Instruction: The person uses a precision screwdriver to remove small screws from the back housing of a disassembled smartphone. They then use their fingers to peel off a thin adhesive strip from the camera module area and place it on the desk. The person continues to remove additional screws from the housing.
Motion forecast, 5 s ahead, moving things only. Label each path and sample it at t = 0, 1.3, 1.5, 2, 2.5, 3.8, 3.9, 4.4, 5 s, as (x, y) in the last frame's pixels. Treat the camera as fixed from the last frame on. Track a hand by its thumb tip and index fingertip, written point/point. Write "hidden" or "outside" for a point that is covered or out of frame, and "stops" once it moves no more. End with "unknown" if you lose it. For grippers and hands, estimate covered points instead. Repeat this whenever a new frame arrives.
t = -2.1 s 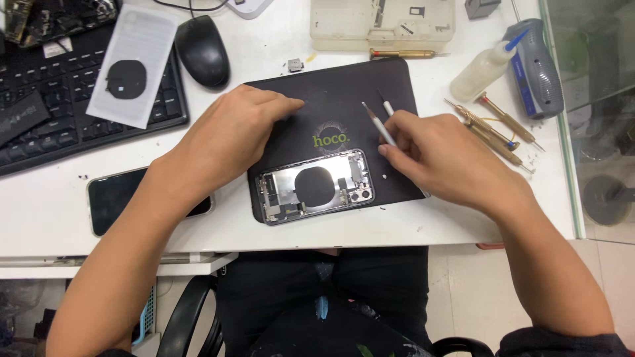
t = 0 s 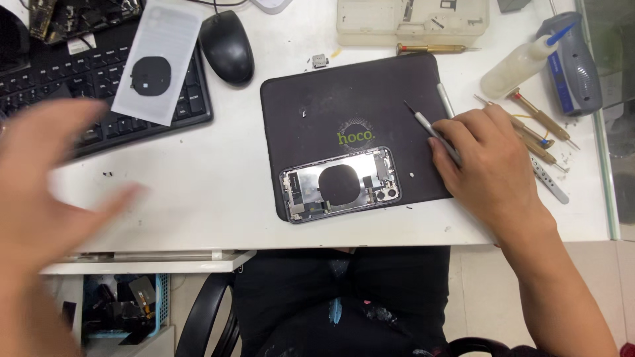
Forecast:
smartphone back housing: (340, 184) (347, 214) (347, 217) (347, 203) (351, 204) (346, 261) (347, 263) (353, 268) (362, 271)
silver precision tool with dark tip: (433, 133) (449, 134) stops
right hand: (433, 141)/(438, 127) (416, 175)/(417, 163) (419, 170)/(423, 158) (438, 155)/(438, 144) (398, 244)/(400, 226) (388, 259)/(401, 206) (391, 266)/(405, 219) (434, 240)/(447, 222) (390, 307)/(384, 240)

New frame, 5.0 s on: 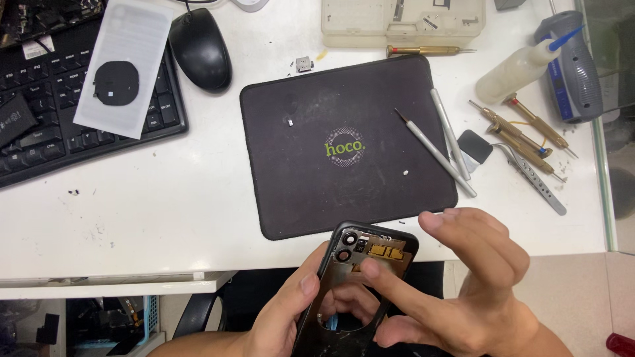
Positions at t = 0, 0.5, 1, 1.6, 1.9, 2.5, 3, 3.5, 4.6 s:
smartphone back housing: (355, 293) (356, 298) (357, 298) (369, 311) (372, 308) (380, 313) (375, 296) (354, 283) (351, 279)
left hand: (312, 267)/(371, 243) (315, 270)/(375, 253) (317, 273)/(377, 261) (324, 297)/(382, 279) (324, 303)/(378, 279) (343, 323)/(375, 281) (348, 319)/(358, 263) (348, 317)/(346, 257) (332, 316)/(339, 247)
right hand: (378, 349)/(371, 271) (375, 356)/(366, 266) outside/(365, 280) outside/(389, 275) (377, 355)/(367, 302) (394, 341)/(414, 300) (382, 301)/(397, 284) (372, 278)/(386, 258) (361, 263)/(379, 251)

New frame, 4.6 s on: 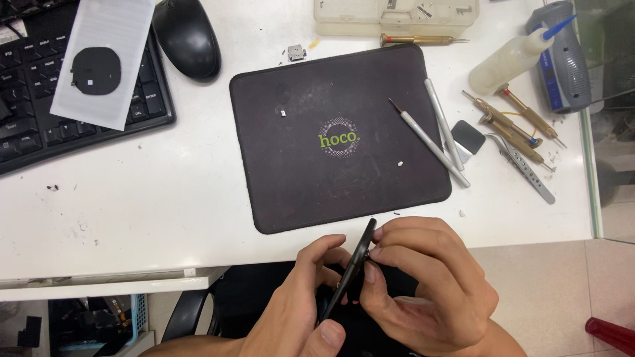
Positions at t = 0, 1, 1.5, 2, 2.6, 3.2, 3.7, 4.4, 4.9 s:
smartphone back housing: (349, 275) (358, 302) (368, 312) (363, 309) (339, 285) (322, 213) (297, 196) (315, 183) (315, 183)
left hand: (332, 312)/(335, 242) (306, 283)/(376, 262) (319, 292)/(388, 279) (316, 284)/(371, 285) (326, 261)/(358, 246) (326, 258)/(312, 165) (291, 240)/(297, 152) (273, 131)/(266, 110) (271, 122)/(265, 117)
right hand: (359, 257)/(378, 245) (396, 279)/(413, 277) (427, 268)/(428, 248) (428, 274)/(426, 254) (409, 240)/(409, 218) (375, 207)/(376, 185) (409, 191)/(406, 170) (383, 161)/(387, 153) (393, 150)/(395, 140)

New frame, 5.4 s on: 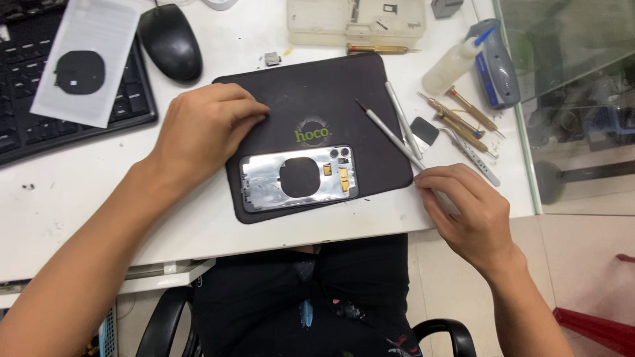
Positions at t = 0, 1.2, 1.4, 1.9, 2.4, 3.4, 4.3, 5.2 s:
left hand: (260, 117)/(261, 109) (370, 248)/(367, 229) (364, 257)/(360, 239) (310, 272)/(299, 265) (47, 175)/(32, 173) (106, 273)/(123, 259) outside outside
right hand: (422, 189)/(420, 179) (424, 198)/(431, 194) (412, 210)/(418, 202) (414, 208)/(424, 209) (318, 215)/(327, 215) (169, 274)/(163, 266) outside outside

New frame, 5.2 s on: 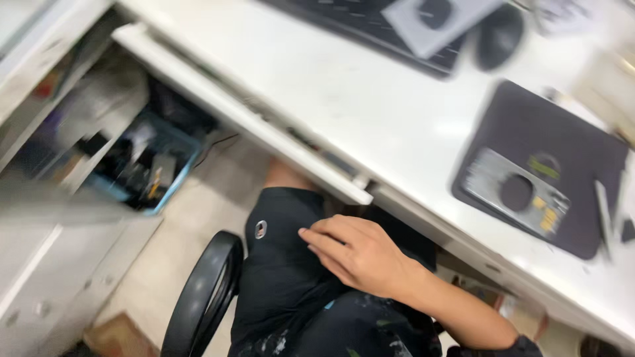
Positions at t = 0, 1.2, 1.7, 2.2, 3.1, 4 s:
smartphone back housing: (516, 192) (516, 192) (516, 192) (516, 192) (451, 303) (426, 302)
silver precision tool with dark tip: (603, 213) (603, 213) (603, 213) (603, 213) outside outside
left hand: (87, 222)/(89, 217) outside unknown
right hand: (315, 250)/(306, 231) outside outside outside outside outside

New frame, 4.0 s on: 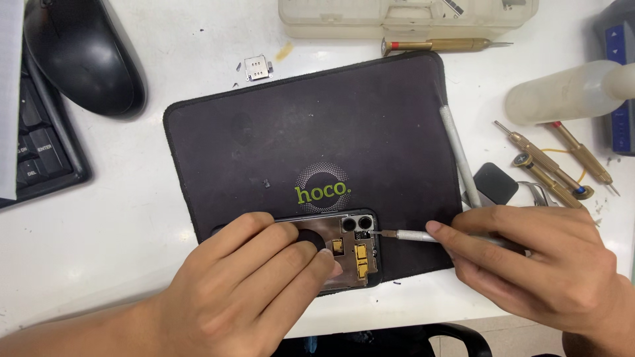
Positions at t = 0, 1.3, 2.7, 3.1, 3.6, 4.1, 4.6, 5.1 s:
smartphone back housing: (317, 253) (346, 254) (362, 265) (362, 267) (353, 266) (355, 269) (350, 271) (349, 270)
silver precision tool with dark tip: (432, 237) (436, 227) (443, 220) (443, 223) (440, 229) (437, 241) (432, 243) (438, 245)
left hand: (325, 275)/(328, 258) (369, 301)/(355, 228) (364, 233)/(346, 226) (365, 240)/(349, 228) (366, 233)/(354, 229) (360, 231)/(352, 231) stops
right hand: (453, 255)/(444, 229) (467, 250)/(445, 221) (460, 235)/(437, 215) (462, 238)/(438, 220) (458, 246)/(437, 223) (450, 249)/(438, 228) (440, 255)/(435, 231) (447, 259)/(442, 238)

